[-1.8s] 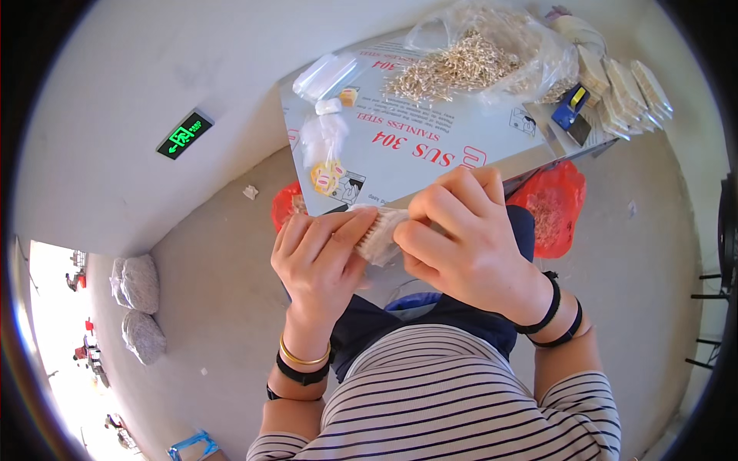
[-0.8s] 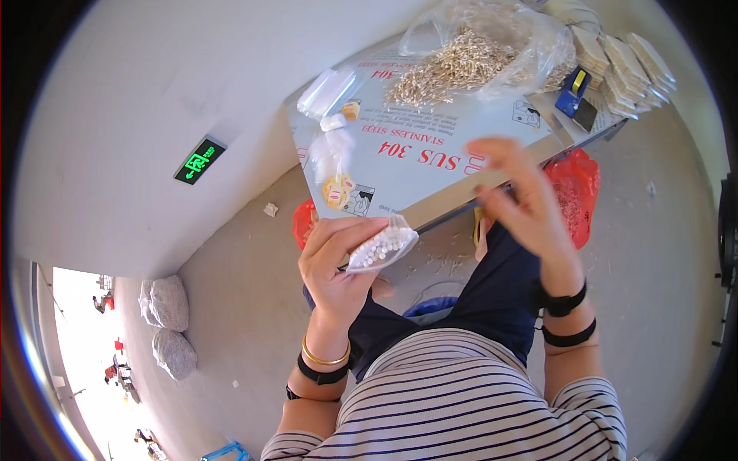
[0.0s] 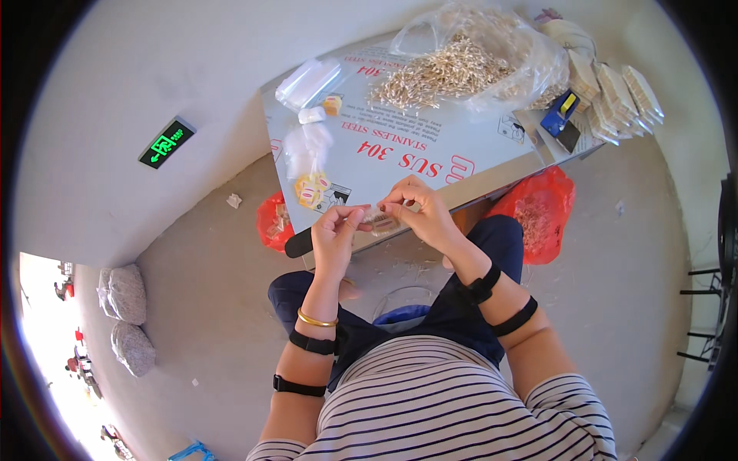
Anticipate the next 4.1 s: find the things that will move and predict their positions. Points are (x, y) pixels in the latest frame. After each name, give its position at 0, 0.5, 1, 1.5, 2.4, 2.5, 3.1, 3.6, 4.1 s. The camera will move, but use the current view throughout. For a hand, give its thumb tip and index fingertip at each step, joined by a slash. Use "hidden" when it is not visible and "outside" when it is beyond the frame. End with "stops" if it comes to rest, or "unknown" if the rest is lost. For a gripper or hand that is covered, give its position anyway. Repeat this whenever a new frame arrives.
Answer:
small clear bag filled with cotton swabs: (382, 221) (377, 219) (378, 228) (382, 228) (383, 226) (383, 227) (367, 219) (360, 219) (356, 239)
left hand: (360, 211)/(361, 212) (366, 214)/(366, 214) (374, 226)/(369, 229) (378, 225)/(369, 229) (376, 220)/(375, 219) (375, 220)/(371, 221) (352, 216)/(341, 228) (369, 270)/(310, 222) (360, 259)/(355, 226)
right hand: (386, 208)/(383, 202) (383, 205)/(386, 207) (383, 221)/(389, 220) (387, 222)/(392, 222) (381, 217)/(382, 214) (380, 218)/(383, 213) (380, 211)/(378, 209) (372, 235)/(364, 222) (377, 254)/(372, 238)

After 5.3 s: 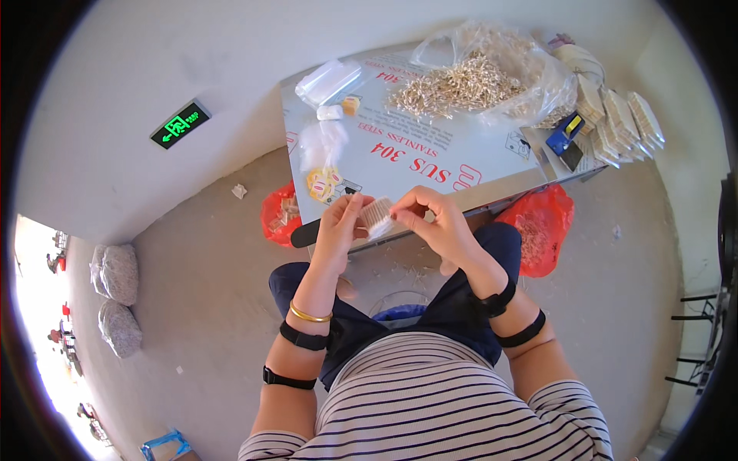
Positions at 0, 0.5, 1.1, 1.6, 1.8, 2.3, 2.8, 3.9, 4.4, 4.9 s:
small clear bag filled with cotton swabs: (377, 218) (385, 213) (377, 208) (379, 226) (380, 224) (374, 215) (377, 221) (405, 316) (312, 274) hidden
left hand: (362, 198)/(367, 198) (377, 210)/(374, 204) (368, 203)/(366, 206) (377, 223)/(372, 225) (376, 223)/(373, 225) (357, 214)/(359, 209) (396, 234)/(390, 201) (419, 319)/(425, 276) (309, 271)/(320, 269) (336, 238)/(347, 240)
right hand: (394, 219)/(393, 209) (392, 198)/(392, 201) (383, 202)/(387, 200) (385, 218)/(388, 215) (384, 218)/(387, 214) (387, 212)/(388, 213) (394, 237)/(382, 223) (403, 277)/(387, 262) (388, 265)/(382, 267) (391, 243)/(386, 247)

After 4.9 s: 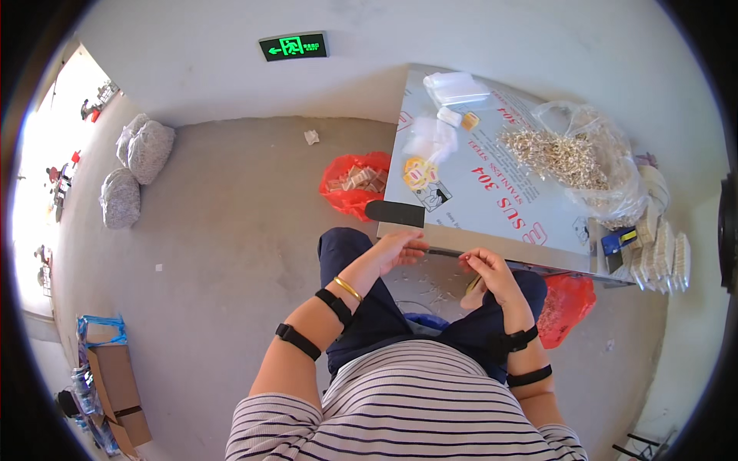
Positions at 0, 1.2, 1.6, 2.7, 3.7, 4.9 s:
right hand: (469, 258)/(460, 259) (528, 270)/(519, 271) (544, 299)/(535, 299) (534, 320)/(527, 318) (537, 302)/(529, 302) (510, 157)/(518, 136)

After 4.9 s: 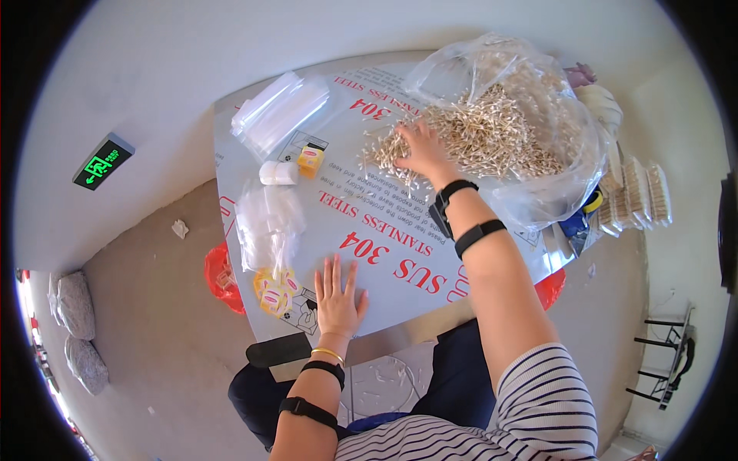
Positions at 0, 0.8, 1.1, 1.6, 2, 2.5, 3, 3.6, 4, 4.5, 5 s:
small empty clear plastic bag: hidden hidden hidden (270, 258) (291, 299) (300, 370) (314, 426) (292, 442) (293, 426) (287, 404) (283, 399)
bunch of loose wooden cotton swabs: (395, 152) (367, 219) stops
left hand: (363, 293)/(353, 260) (364, 289)/(350, 271) (335, 278)/(325, 272) (267, 253)/(265, 256) (305, 310)/(301, 316) (305, 383)/(286, 379) (312, 428)/(303, 411) (316, 441)/(278, 444) (311, 435)/(288, 422) (301, 424)/(284, 404) (294, 416)/(278, 396)
right hand: (396, 167)/(396, 129) (385, 256)/(384, 244) (386, 296)/(392, 295) (383, 289)/(393, 291) (315, 321)/(319, 316) (315, 366)/(315, 363) (327, 414)/(329, 410) (306, 423)/(310, 419) (300, 412)/(314, 410) (296, 398)/(303, 396) (291, 397)/(298, 394)

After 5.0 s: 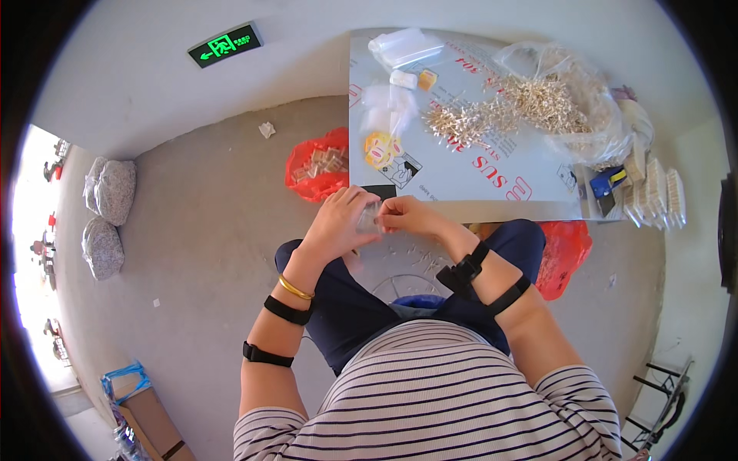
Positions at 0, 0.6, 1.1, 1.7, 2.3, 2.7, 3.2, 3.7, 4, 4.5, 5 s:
small empty clear plastic bag: (369, 218) (323, 203) (350, 199) (338, 199) stops
left hand: (374, 235)/(375, 200) (328, 217)/(324, 192) (351, 214)/(352, 186) (287, 181)/(228, 156) (306, 379)/outside unknown
right hand: (375, 221)/(379, 225) (413, 211)/(410, 222) (413, 212)/(409, 223) (436, 209)/(432, 221) (457, 217)/(451, 228) (465, 218)/(457, 229) (468, 217)/(461, 229) (469, 213)/(461, 224) (473, 193)/(467, 201) (470, 138)/(470, 123) (460, 146)/(454, 137)

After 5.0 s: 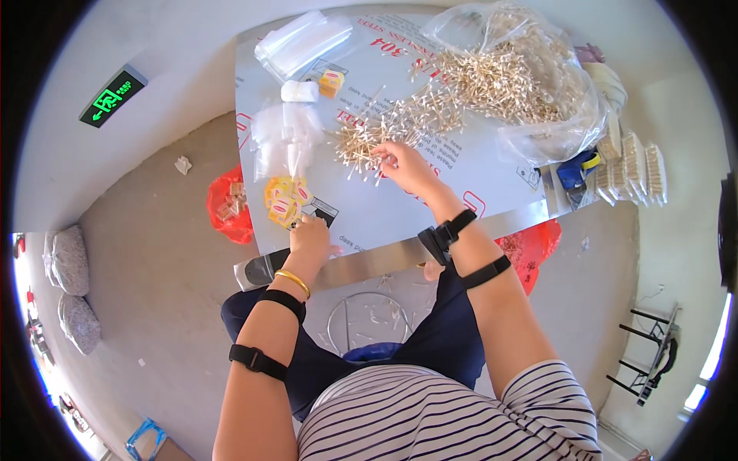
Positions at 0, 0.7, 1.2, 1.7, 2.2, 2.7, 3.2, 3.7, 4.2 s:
single wooden cotton swab: hidden hidden hidden (407, 198) (410, 206) (382, 255) (383, 292) (405, 292) (389, 296)
left hand: (340, 252)/(313, 228) (339, 254)/(314, 229) (339, 255)/(314, 228) (339, 253)/(314, 227) (339, 252)/(314, 226) (382, 267)/(370, 243) (362, 292)/(365, 281) (387, 312)/(378, 283) (382, 299)/(378, 294)
right hand: (387, 164)/(377, 154) (388, 196)/(376, 180) (387, 195)/(384, 194) (410, 206)/(408, 201) (411, 210)/(414, 205) (397, 254)/(398, 249) (398, 299)/(397, 295) (411, 300)/(406, 292) (400, 298)/(398, 294)

